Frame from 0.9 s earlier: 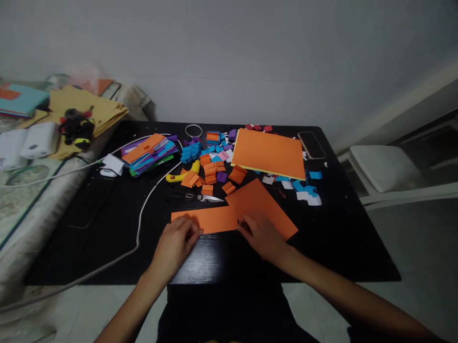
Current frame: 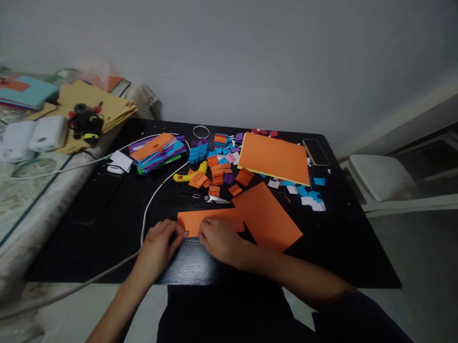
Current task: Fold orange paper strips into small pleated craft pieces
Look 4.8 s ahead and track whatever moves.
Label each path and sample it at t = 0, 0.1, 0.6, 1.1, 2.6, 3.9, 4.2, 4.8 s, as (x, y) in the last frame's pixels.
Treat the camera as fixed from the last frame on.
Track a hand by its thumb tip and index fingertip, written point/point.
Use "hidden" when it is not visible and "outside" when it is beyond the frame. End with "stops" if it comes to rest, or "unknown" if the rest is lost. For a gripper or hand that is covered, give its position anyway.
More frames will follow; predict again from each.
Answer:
creased orange paper strip: (208, 222) (207, 222) (212, 222) (210, 219) (213, 222) (243, 170) (243, 192) (246, 193)
left hand: (187, 231)/(181, 237) (187, 231)/(181, 237) (188, 230)/(180, 237) (221, 229)/(215, 237) (198, 232)/(195, 211) (212, 156)/(211, 152) (222, 165)/(227, 175) (236, 169)/(237, 167)
right hand: (201, 233)/(203, 236) (209, 231)/(212, 235) (247, 228)/(248, 234) (230, 231)/(230, 233) (236, 223)/(228, 212) (285, 165)/(280, 159) (276, 175)/(255, 165) (244, 175)/(240, 176)

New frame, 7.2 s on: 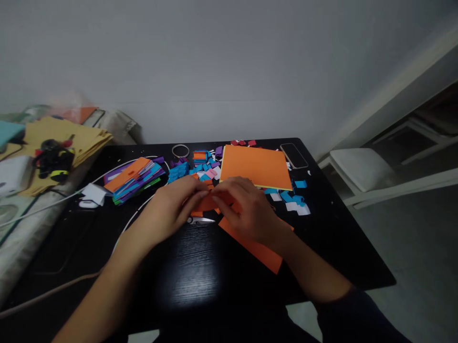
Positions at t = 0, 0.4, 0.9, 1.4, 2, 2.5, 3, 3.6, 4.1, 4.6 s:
creased orange paper strip: (207, 201) (214, 212) (196, 195) (182, 153) (226, 198) (227, 188) (209, 189) (211, 186) (206, 200) (199, 172)
left hand: (203, 193)/(207, 197) (208, 197)/(210, 201) (161, 167)/(163, 169) (147, 158)/(150, 158) (205, 228)/(217, 215) (212, 189)/(206, 176) (220, 197)/(204, 164) (209, 187)/(188, 162) (196, 192)/(192, 190) (168, 169)/(160, 161)
right hand: (215, 197)/(211, 195) (218, 201)/(220, 203) (226, 200)/(227, 202) (216, 195)/(218, 192) (219, 176)/(212, 185) (205, 195)/(203, 187) (200, 214)/(201, 188) (205, 209)/(215, 184) (217, 213)/(212, 198) (235, 182)/(238, 162)

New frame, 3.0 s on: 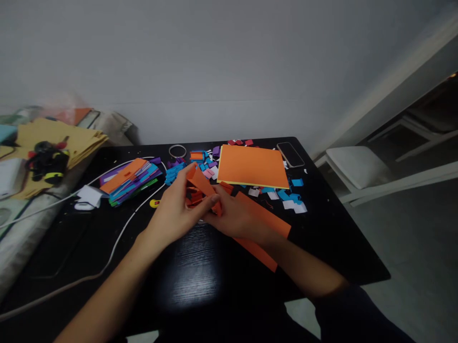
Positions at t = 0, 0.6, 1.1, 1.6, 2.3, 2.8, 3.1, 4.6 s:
creased orange paper strip: (206, 189) (207, 186) (203, 200) (195, 172) (193, 192) (203, 219) (205, 227) (209, 246)
left hand: (216, 197)/(200, 164) (206, 187)/(184, 162) (192, 192)/(188, 190) (163, 170)/(155, 161) (166, 183)/(158, 177) (178, 195)/(176, 194) (186, 204)/(184, 202) (178, 226)/(176, 239)
right hand: (197, 214)/(198, 188) (201, 209)/(211, 184) (214, 212)/(209, 198) (231, 181)/(234, 161) (236, 188)/(231, 184) (275, 239)/(220, 217) (272, 256)/(213, 223) (235, 241)/(235, 246)

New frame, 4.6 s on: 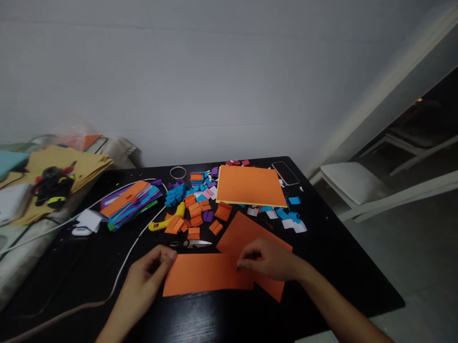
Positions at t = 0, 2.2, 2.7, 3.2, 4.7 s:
creased orange paper strip: (209, 272) hidden hidden (210, 285) (202, 272)

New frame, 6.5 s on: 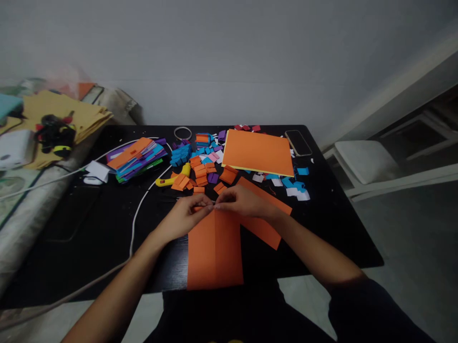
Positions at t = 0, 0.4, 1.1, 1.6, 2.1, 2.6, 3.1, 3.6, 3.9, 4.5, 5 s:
creased orange paper strip: (215, 248) (215, 247) (216, 249) (218, 251) (223, 246) (221, 243) (220, 244) (217, 245) (217, 243) (215, 233) (204, 223)
flat orange paper sheet: (263, 222) (263, 222) (263, 222) (263, 222) (263, 222) (267, 217) (270, 221) (271, 224) stops
left hand: (215, 206)/(213, 211) (215, 201)/(213, 206) (213, 199)/(212, 203) (209, 201)/(209, 205) (206, 203)/(206, 198) (211, 241)/(208, 216) (211, 241)/(207, 216) (210, 242)/(205, 217) (210, 237)/(204, 212) (215, 253)/(212, 227) (212, 254)/(208, 228)
right hand: (213, 208)/(216, 210) (211, 202)/(215, 206) (212, 199)/(216, 202) (212, 200)/(214, 202) (218, 204)/(212, 195) (225, 226)/(221, 210) (226, 227)/(222, 211) (226, 226)/(224, 210) (230, 234)/(224, 215) (230, 231)/(224, 213) (231, 231)/(226, 210)

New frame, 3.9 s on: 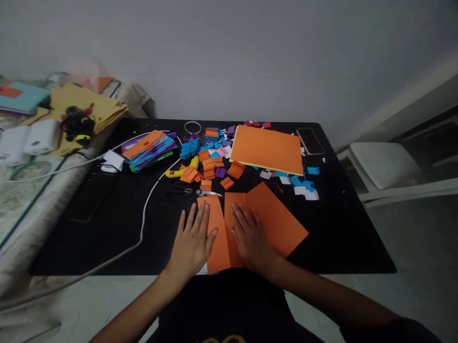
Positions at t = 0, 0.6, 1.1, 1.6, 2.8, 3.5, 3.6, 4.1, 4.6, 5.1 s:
creased orange paper strip: (221, 234) (219, 225) (209, 215) (202, 215) (217, 185) (234, 152) (229, 156) (219, 182) stops
orange paper strip: hidden hidden (234, 227) (236, 227) (244, 214) stops
left hand: (214, 229)/(211, 204) (219, 244)/(217, 219) (216, 245)/(213, 219) (209, 245)/(206, 220) (194, 175)/(203, 169) (248, 154)/(246, 156) (246, 155)/(241, 158) (242, 157)/(238, 161) (237, 152)/(232, 160) (237, 152)/(230, 162)
right hand: (234, 227)/(229, 208) (235, 225)/(229, 207) (235, 225)/(232, 204) (239, 224)/(233, 205) (236, 172)/(237, 165) (248, 147)/(248, 139) (250, 147)/(247, 140) (241, 156)/(243, 148) (240, 157)/(241, 150) (240, 159)/(240, 150)

